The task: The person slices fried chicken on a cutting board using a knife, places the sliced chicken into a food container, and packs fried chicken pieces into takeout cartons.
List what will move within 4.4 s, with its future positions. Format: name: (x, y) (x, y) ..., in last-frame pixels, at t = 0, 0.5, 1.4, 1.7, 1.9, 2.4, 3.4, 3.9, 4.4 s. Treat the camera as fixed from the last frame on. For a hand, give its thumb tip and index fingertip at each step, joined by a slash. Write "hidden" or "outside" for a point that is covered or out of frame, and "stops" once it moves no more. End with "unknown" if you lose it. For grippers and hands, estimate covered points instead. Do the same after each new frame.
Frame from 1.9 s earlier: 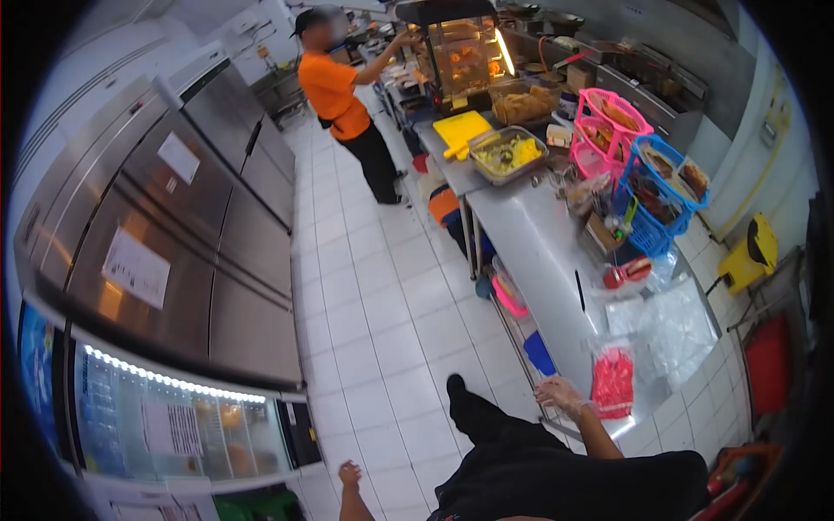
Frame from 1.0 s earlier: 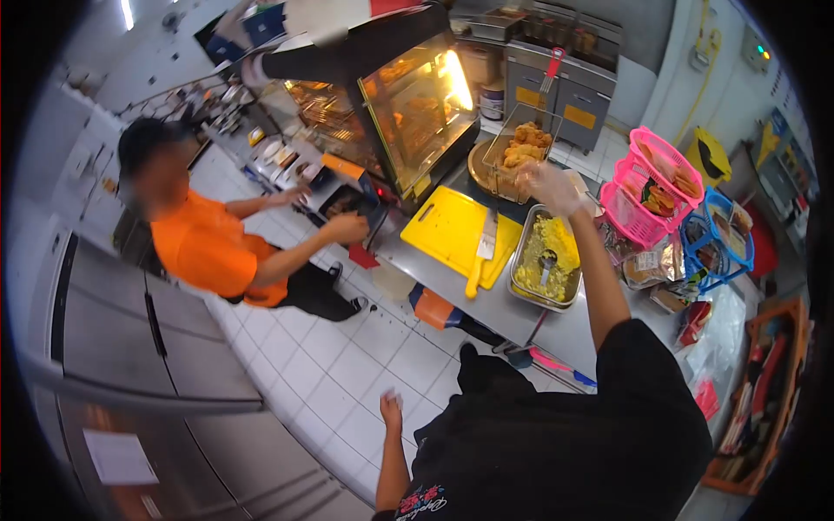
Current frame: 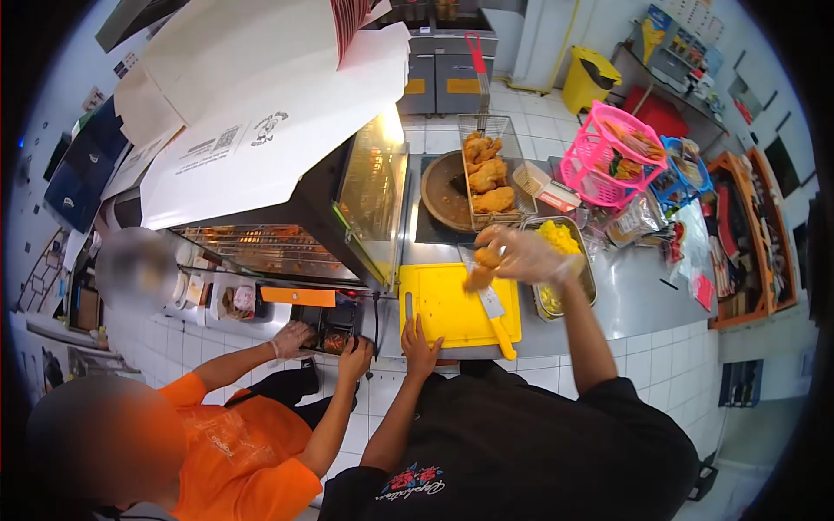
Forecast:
long fried chicken piece: (483, 267) (449, 294) (449, 294) (449, 294) (449, 294) (449, 294) (436, 294) (429, 301) (429, 301)
round fried chicken piece: hidden hidden (506, 169) (502, 256) (498, 295) (476, 302) stops
yellow-handled knife: (493, 307) (493, 307) (493, 307) (493, 307) (493, 307) (493, 307) (493, 307) (493, 307) (503, 289)
left hand: (441, 339)/(418, 317) (431, 339)/(417, 320) (404, 386)/(406, 375) (415, 371)/(414, 361) (337, 352)/(341, 345) (204, 297)/(204, 297) (460, 369)/(466, 378) (453, 364)/(462, 371) (466, 362)/(469, 371)
right hand: (496, 274)/(487, 243) (462, 331)/(441, 319) (505, 179)/(513, 172) (518, 256)/(517, 250) (492, 294)/(500, 290) (498, 332)/(504, 322) (426, 316)/(428, 288) (486, 319)/(490, 290) (513, 321)/(515, 297)

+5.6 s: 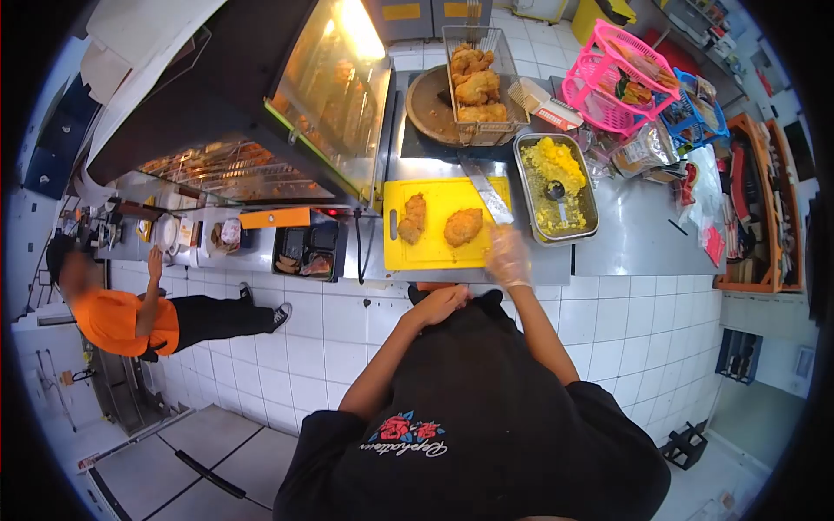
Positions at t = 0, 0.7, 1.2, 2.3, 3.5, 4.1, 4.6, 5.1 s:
long fried chicken piece: (413, 219) (413, 219) (425, 233) stops
round fried chicken piece: (463, 227) (449, 194) (460, 193) stops
yellow-handled knife: (496, 207) (497, 208) (497, 208) (447, 241) (454, 240) (460, 232) (437, 253) (436, 249)
left hand: (465, 289)/(469, 298) (433, 299)/(440, 306) (433, 300)/(440, 305) (483, 266)/(475, 269) (498, 238)/(491, 251) (509, 239)/(499, 250) (484, 264)/(476, 274) (483, 262)/(477, 270)
right hand: (486, 250)/(490, 223) (444, 213)/(441, 186) (413, 244)/(413, 220) (473, 284)/(479, 278) (487, 275)/(495, 275) (491, 270)/(499, 270) (467, 295)/(475, 289) (471, 296)/(483, 288)

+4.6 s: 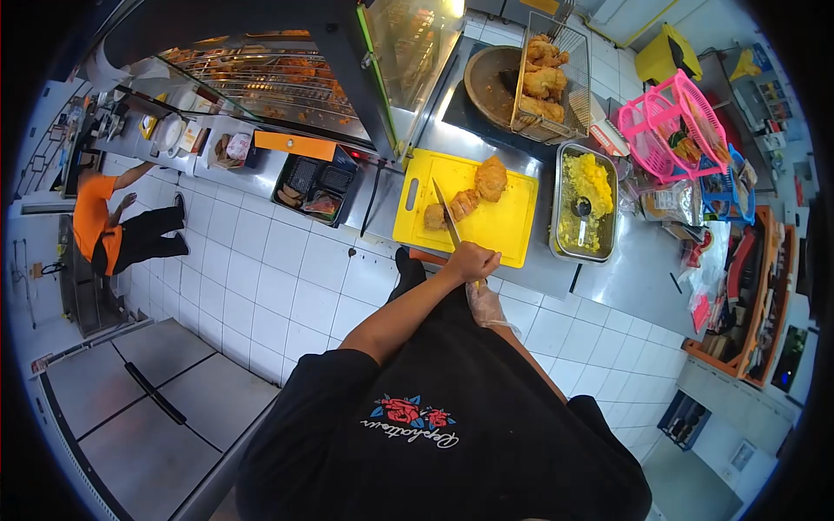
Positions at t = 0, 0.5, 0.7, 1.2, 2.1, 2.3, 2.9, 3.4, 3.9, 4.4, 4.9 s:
long fried chicken piece: (452, 208) (452, 208) (452, 208) (452, 208) (452, 208) (448, 207) (443, 208) (447, 207) (464, 199) (345, 216) (315, 180)
yellow-handled knife: (452, 229) (454, 226) (446, 230) (444, 233) (512, 209) stops
left hand: (498, 257)/(486, 263) (501, 256)/(491, 261) (493, 261)/(483, 266) (491, 261)/(478, 268) (346, 266)/(368, 284) (336, 246)/(354, 268) (293, 242)/(312, 260) (297, 249)/(319, 263) (293, 254)/(318, 266) (248, 223)/(271, 228) (277, 193)/(279, 187)
right hand: (469, 281)/(477, 277) (475, 284)/(488, 279) (466, 287)/(481, 281) (464, 284)/(477, 281) (478, 239)/(501, 215) (425, 219)/(453, 189) (415, 216)/(437, 192) (424, 211)/(439, 197) (453, 191)/(452, 183) (353, 194)/(328, 196) (289, 172)/(297, 165)

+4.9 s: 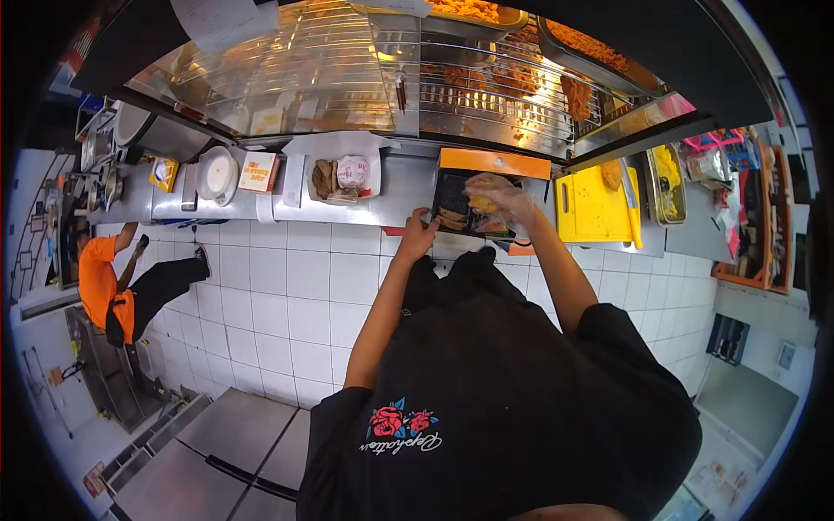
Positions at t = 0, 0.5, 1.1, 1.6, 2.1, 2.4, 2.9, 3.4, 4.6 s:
long fried chicken piece: (483, 198) (459, 189) (457, 186) (451, 195) (445, 200) (452, 195) hidden hidden (471, 190)
left hand: (436, 219)/(427, 212) (432, 222)/(428, 215) (433, 221)/(429, 216) (429, 220)/(426, 216) (431, 219)/(428, 216) (432, 219)/(429, 216) (432, 219)/(430, 217) (434, 216)/(428, 209) (327, 244)/(334, 255)
right hand: (474, 193)/(470, 185) (449, 206)/(452, 182) (451, 198)/(455, 186) (451, 202)/(456, 185) (449, 213)/(449, 191) (449, 198)/(453, 184) (496, 199)/(492, 183) (490, 201)/(488, 181) (389, 236)/(381, 231)

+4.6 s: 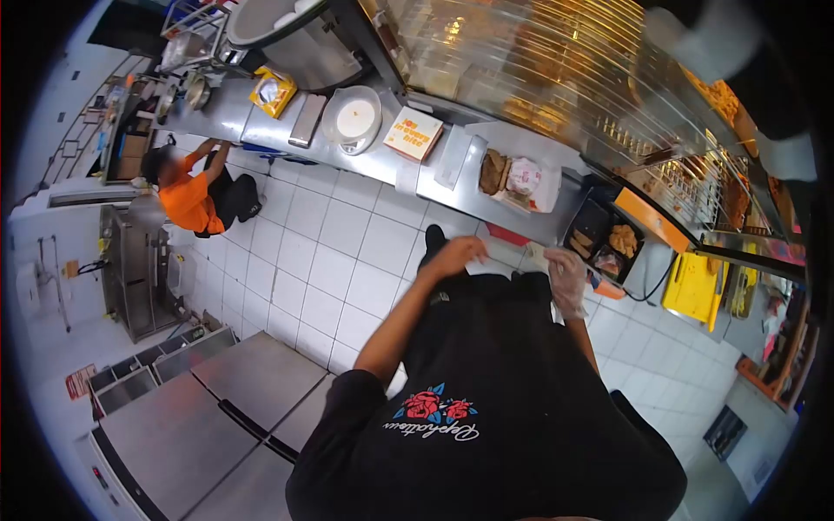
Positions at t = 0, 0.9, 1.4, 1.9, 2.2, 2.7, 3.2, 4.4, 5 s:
left hand: (482, 245)/(482, 257) (437, 211)/(444, 184) (378, 189)/(382, 181) (394, 188)/(395, 171) (396, 190)/(395, 171) (396, 193)/(397, 171) (396, 199)/(397, 172) (488, 237)/(484, 248) (569, 273)/(587, 253)
right hand: (553, 260)/(549, 253) (482, 254)/(481, 250) (471, 247)/(470, 243) (481, 253)/(481, 250) (479, 256)/(481, 251) (481, 258)/(482, 253) (483, 263)/(484, 258) (564, 363)/(563, 369) (617, 235)/(620, 232)

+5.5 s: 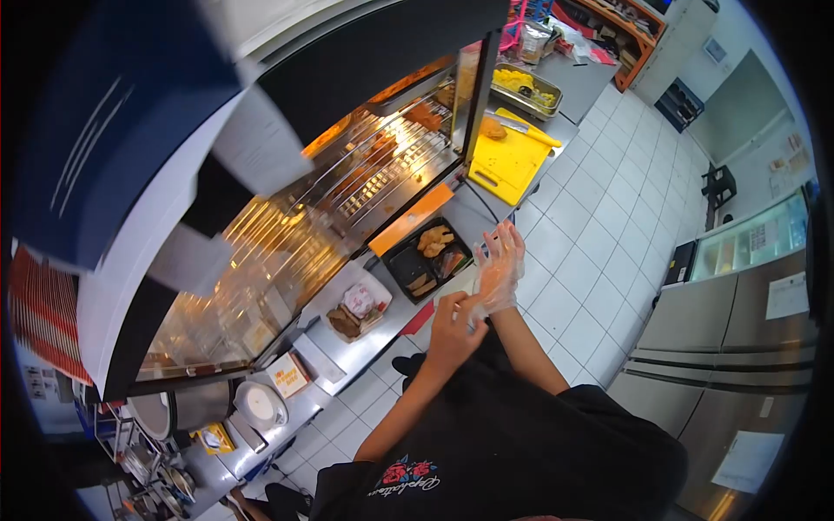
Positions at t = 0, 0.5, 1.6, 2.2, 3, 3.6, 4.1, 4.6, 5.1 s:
oblong fried chicken piece: hidden hidden (474, 31) (467, 28) (525, 144) stops
yellow-handled knife: (524, 129) (524, 129) (524, 129) (524, 129) (524, 129) (524, 129) (511, 130) (523, 152) (523, 158)
sliding glass door of food warmer: (241, 293) (241, 293) (386, 199) (421, 139) stops
left hand: (476, 315)/(477, 295) (563, 227)/(566, 211) (390, 164)/(370, 169) (558, 229)/(544, 234) (523, 194)/(512, 186) (527, 192)/(521, 185) (566, 165)/(565, 159) (566, 140)/(564, 142) (564, 141)/(562, 147)
right hand: (509, 239)/(514, 229) (574, 187)/(571, 181) (495, 51)/(486, 48) (478, 37)/(474, 38) (492, 124)/(484, 128) (521, 149)/(498, 139) (542, 141)/(541, 137) (563, 166)/(561, 169) (562, 170)/(566, 176)

